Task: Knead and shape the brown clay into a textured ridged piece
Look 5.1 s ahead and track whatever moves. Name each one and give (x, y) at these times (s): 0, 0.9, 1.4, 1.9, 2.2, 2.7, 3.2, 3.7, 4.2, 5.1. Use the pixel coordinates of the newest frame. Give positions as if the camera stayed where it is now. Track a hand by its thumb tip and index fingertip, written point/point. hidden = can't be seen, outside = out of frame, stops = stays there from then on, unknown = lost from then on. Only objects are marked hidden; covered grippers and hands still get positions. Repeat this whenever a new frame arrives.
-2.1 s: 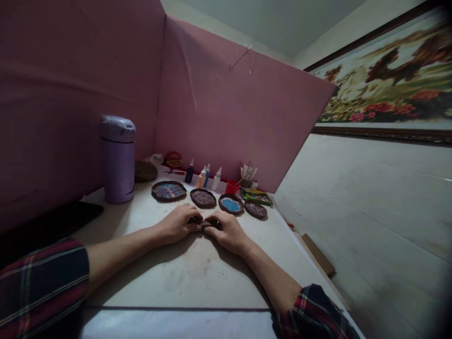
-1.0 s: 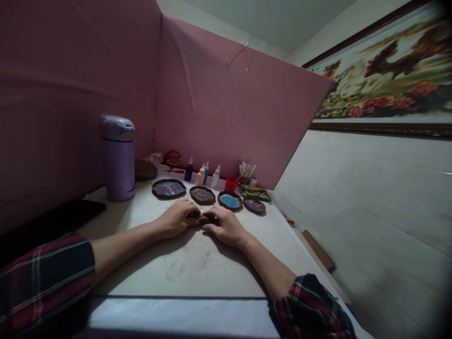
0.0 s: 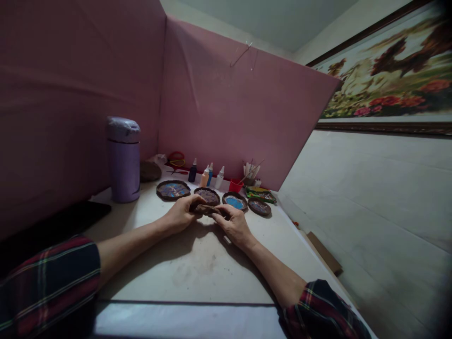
left hand: (204, 215)/(207, 207) (198, 219)/(205, 213) (209, 207)/(209, 200) (215, 212)/(214, 204) (213, 211)/(213, 205) (213, 217)/(216, 209) (211, 213)/(212, 212) (209, 214)/(209, 216) (213, 214)/(215, 205) (210, 220)/(213, 209)
right hand: (214, 214)/(212, 210) (204, 221)/(207, 210) (208, 219)/(214, 202) (210, 219)/(214, 202) (210, 217)/(213, 203) (208, 222)/(210, 209) (210, 218)/(209, 210) (210, 218)/(208, 214) (216, 209)/(213, 211) (212, 215)/(211, 211)

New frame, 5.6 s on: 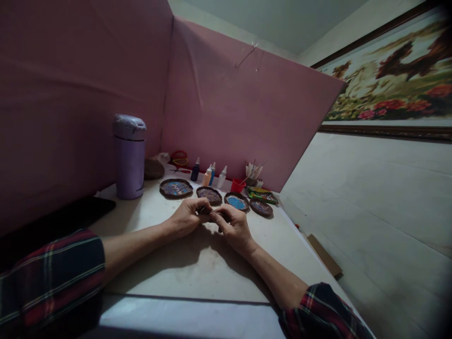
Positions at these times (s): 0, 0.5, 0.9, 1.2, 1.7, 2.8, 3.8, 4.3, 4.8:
left hand: (216, 217)/(213, 216) (215, 207)/(213, 202) (217, 216)/(214, 214) (214, 218)/(213, 214) (214, 215)/(214, 211) (216, 224)/(211, 208) (216, 216)/(217, 210) (216, 214)/(216, 210) (214, 211)/(216, 199)
right hand: (213, 215)/(211, 215) (215, 210)/(218, 205) (217, 213)/(217, 206) (217, 214)/(217, 208) (216, 213)/(216, 208) (220, 214)/(213, 202) (214, 217)/(212, 206) stops

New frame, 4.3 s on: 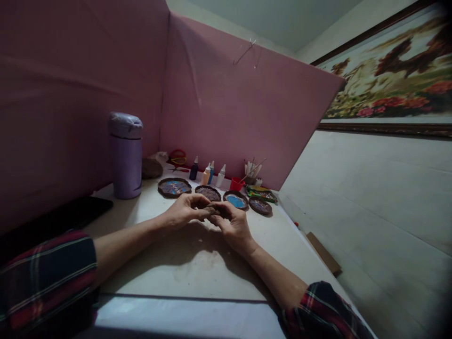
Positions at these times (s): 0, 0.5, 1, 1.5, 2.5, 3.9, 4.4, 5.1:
left hand: (214, 212)/(214, 208) (213, 210)/(214, 197) (212, 213)/(210, 204) (212, 203)/(214, 202) (214, 210)/(212, 211) (214, 214)/(216, 204) (210, 209)/(208, 204) (208, 209)/(205, 206)

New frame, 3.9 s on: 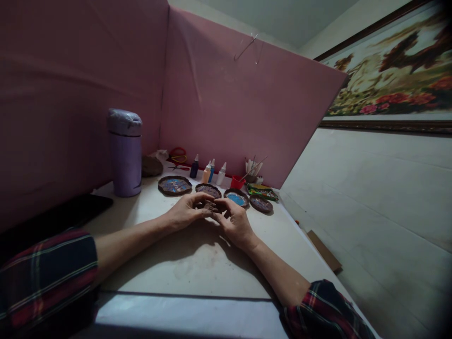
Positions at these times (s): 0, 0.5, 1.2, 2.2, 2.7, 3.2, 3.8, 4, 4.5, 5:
left hand: (215, 212)/(217, 202) (210, 207)/(208, 202) (209, 207)/(205, 204) (214, 216)/(212, 209) (212, 210)/(212, 201) (212, 209)/(212, 201) (212, 208)/(211, 200) (211, 206)/(212, 200) (215, 212)/(215, 203) (215, 211)/(214, 206)
right hand: (213, 213)/(213, 204) (213, 210)/(211, 208) (213, 209)/(211, 208) (218, 209)/(221, 213) (220, 205)/(223, 208) (217, 208)/(221, 209) (224, 203)/(222, 210) (223, 200)/(223, 206) (213, 209)/(213, 208) (212, 212)/(213, 210)

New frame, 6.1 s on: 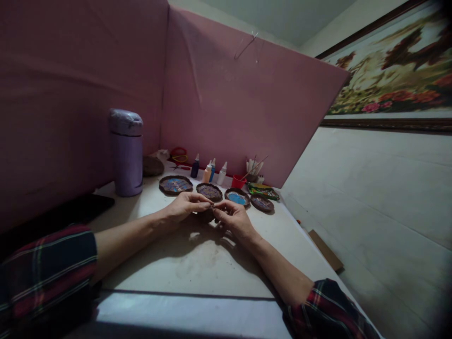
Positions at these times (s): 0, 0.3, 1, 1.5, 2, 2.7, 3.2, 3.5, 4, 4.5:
left hand: (213, 206)/(213, 205) (212, 202)/(214, 202) (211, 200)/(211, 205) (211, 202)/(208, 202) (211, 200)/(211, 202) (212, 207)/(210, 207) (211, 196)/(211, 201) (215, 206)/(212, 206) (212, 201)/(211, 203) (215, 210)/(215, 202)
right hand: (214, 210)/(213, 210) (214, 208)/(214, 208) (212, 211)/(212, 209) (209, 218)/(208, 208) (209, 218)/(209, 210) (208, 220)/(210, 210) (211, 218)/(211, 207) (213, 219)/(210, 209) (212, 219)/(210, 207) (212, 215)/(211, 206)

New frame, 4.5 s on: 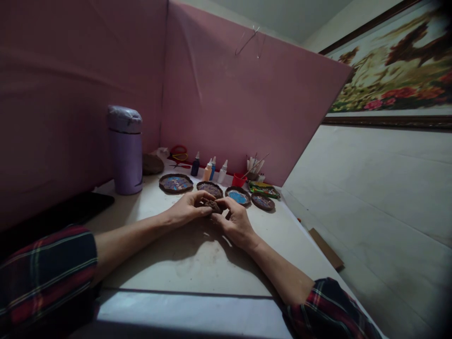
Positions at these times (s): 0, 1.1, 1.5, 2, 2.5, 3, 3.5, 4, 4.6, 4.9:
left hand: (216, 209)/(217, 201) (214, 207)/(211, 209) (217, 203)/(217, 197) (214, 211)/(218, 198) (215, 214)/(215, 204) (214, 209)/(215, 202) (216, 208)/(215, 201) (215, 215)/(214, 212) (213, 210)/(215, 201) (214, 211)/(213, 201)
right hand: (213, 215)/(212, 205) (213, 212)/(209, 209) (218, 203)/(217, 204) (212, 208)/(215, 201) (215, 206)/(214, 205) (216, 204)/(216, 198) (213, 207)/(212, 204) (215, 206)/(214, 206) (215, 206)/(214, 200) (211, 211)/(211, 206)

